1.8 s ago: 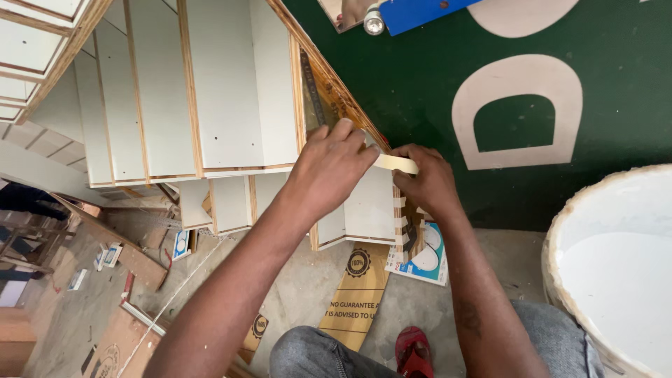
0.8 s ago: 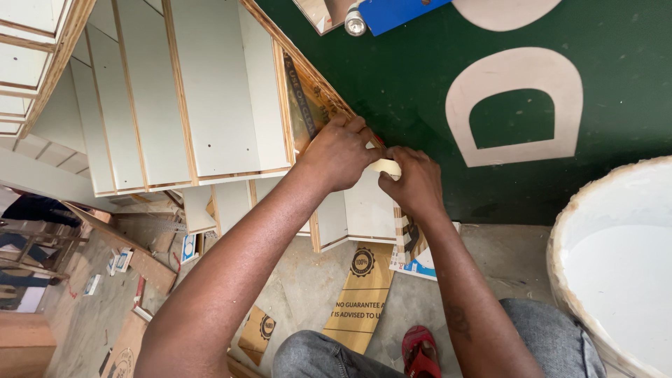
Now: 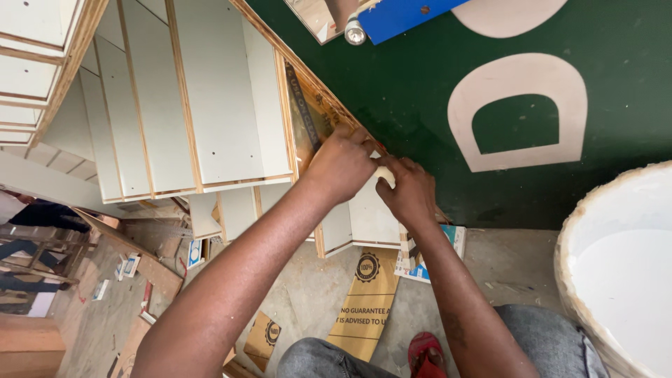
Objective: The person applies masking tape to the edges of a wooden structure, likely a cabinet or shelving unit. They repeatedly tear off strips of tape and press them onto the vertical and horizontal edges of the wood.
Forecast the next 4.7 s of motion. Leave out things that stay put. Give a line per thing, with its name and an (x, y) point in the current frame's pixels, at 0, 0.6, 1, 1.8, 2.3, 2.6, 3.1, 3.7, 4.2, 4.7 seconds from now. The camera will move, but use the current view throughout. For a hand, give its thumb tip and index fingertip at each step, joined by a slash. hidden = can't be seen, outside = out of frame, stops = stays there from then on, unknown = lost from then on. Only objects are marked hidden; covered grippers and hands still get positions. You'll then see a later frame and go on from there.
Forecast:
roll of cream masking tape: hidden hidden hidden hidden hidden hidden (365, 187) (365, 198) (360, 204) (370, 203)
left hand: (358, 170)/(361, 164) (360, 174)/(354, 171) (360, 175)/(356, 168) (352, 169)/(350, 169) (356, 169)/(357, 165) (377, 208)/(366, 205) (365, 191)/(343, 173) (355, 189)/(353, 175) (350, 188)/(365, 186) (362, 183)/(369, 176)
right hand: (382, 181)/(377, 161) (378, 169)/(377, 157) (376, 166)/(373, 158) (371, 163)/(374, 159) (367, 167)/(368, 164) (366, 169)/(364, 172) (365, 177)/(365, 170) (368, 176)/(367, 168) (373, 180)/(374, 174) (381, 181)/(375, 176)

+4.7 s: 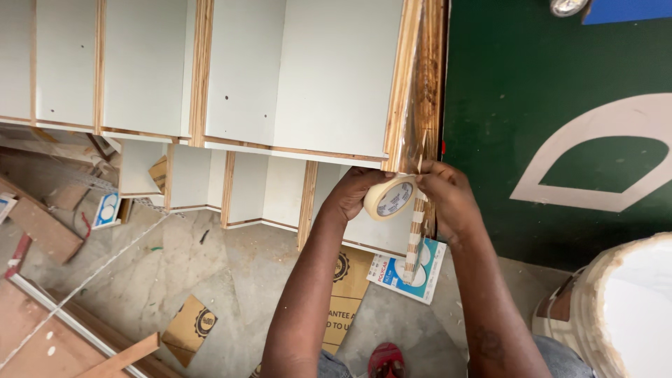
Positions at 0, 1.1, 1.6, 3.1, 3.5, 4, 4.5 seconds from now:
roll of cream masking tape: (391, 197) (387, 204) (398, 222) (349, 269) (350, 271) (352, 270) (387, 288)
left hand: (390, 173)/(395, 167) (398, 175)/(399, 172) (385, 188)/(383, 185) (333, 236)/(333, 232) (335, 237)/(335, 233) (341, 240)/(341, 234) (384, 252)/(383, 235)
right hand: (421, 176)/(413, 169) (427, 155)/(415, 162) (418, 159)/(412, 169) (415, 175)/(442, 144) (409, 174)/(442, 140) (397, 171)/(441, 143) (403, 272)/(400, 249)

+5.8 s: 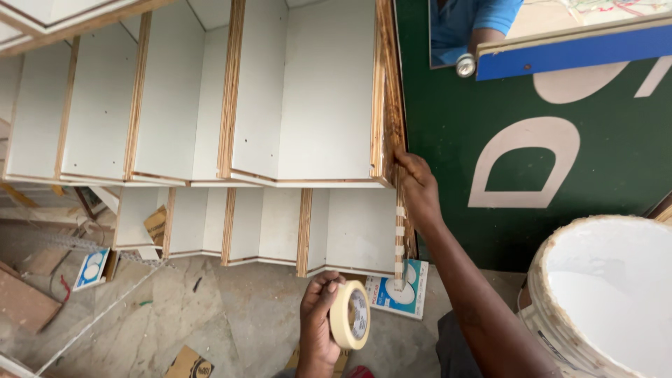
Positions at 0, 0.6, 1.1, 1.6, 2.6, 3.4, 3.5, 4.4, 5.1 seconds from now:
roll of cream masking tape: (351, 314) (348, 315) (348, 315) (347, 309) (364, 322) (350, 288) (350, 285) (346, 85) (299, 64)
left hand: (333, 285)/(334, 277) (331, 288)/(332, 275) (329, 287)/(329, 275) (331, 281)/(329, 267) (339, 300)/(350, 260) (390, 325)/(364, 284) (383, 312)/(364, 279) (351, 87)/(353, 79) (356, 68)/(349, 70)
right hand: (405, 178)/(396, 154) (399, 124)/(389, 86) (401, 135)/(381, 102) (397, 208)/(382, 175) (375, 302)/(372, 272) (373, 303)/(378, 280) (378, 292)/(380, 261) (394, 93)/(391, 104) (389, 92)/(386, 107)

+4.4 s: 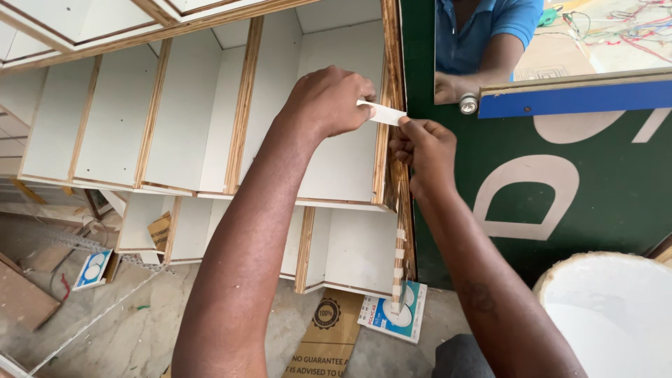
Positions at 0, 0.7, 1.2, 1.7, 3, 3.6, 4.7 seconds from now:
roll of cream masking tape: (360, 108) (316, 85) (324, 72) (322, 78) (326, 95) (340, 113) (342, 116)
left hand: (365, 111)/(367, 102) (370, 92)/(364, 93) (374, 81)/(375, 80) (370, 87)/(372, 78) (371, 104)/(360, 96) (372, 104)/(362, 100) (365, 105)/(361, 101)
right hand: (405, 118)/(402, 128) (400, 116)/(396, 130) (402, 115)/(399, 130) (397, 117)/(396, 130) (404, 141)/(394, 116) (399, 138)/(390, 112) (381, 95)/(391, 95)

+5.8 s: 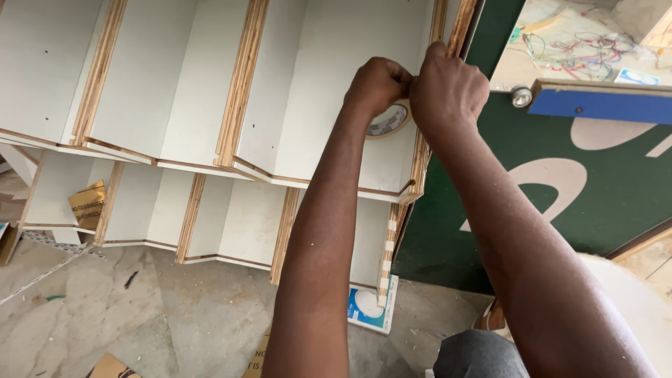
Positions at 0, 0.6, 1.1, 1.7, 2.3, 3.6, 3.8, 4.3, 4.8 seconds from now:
roll of cream masking tape: (386, 118) (399, 116) (350, 170) (407, 290) (386, 324) (365, 301) (373, 312) (374, 303) (399, 309)
left hand: (413, 89)/(410, 85) (408, 92)/(406, 94) (354, 160)/(354, 155) (404, 280)/(410, 256) (379, 309)/(378, 286) (364, 294)/(365, 272) (373, 299)/(375, 278) (374, 293)/(375, 268) (412, 310)/(412, 281)
right hand: (422, 79)/(441, 67) (424, 82)/(444, 65) (433, 101)/(453, 55) (421, 265)/(417, 245) (451, 146)/(449, 99) (473, 129)/(448, 110) (441, 100)/(423, 87) (432, 241)/(427, 228) (411, 296)/(414, 285)

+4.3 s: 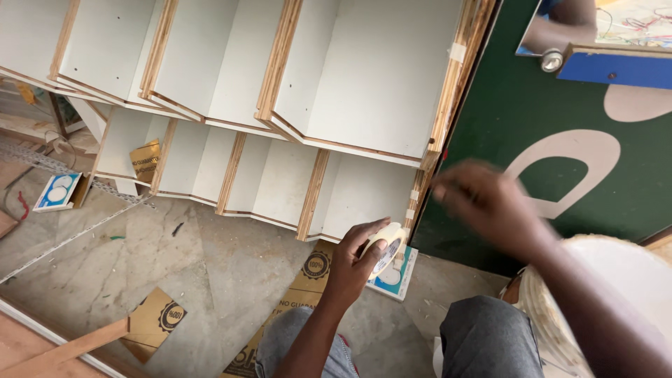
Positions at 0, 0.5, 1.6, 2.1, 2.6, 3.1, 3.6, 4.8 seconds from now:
roll of cream masking tape: (383, 250) (408, 259) (403, 180) (402, 172) (403, 172) (400, 173) (390, 175) (414, 123)
left hand: (384, 241)/(387, 218) (419, 260)/(422, 233) (439, 179)/(432, 171) (439, 172)/(434, 164) (440, 172)/(434, 162) (437, 171)/(432, 163) (428, 172)/(418, 165) (423, 147)/(424, 138)
right hand: (444, 191)/(440, 180) (421, 249)/(425, 240) (449, 157)/(448, 152) (447, 149)/(446, 142) (444, 148)/(445, 145) (446, 143)/(451, 145) (445, 146)/(451, 142) (427, 145)/(457, 147)

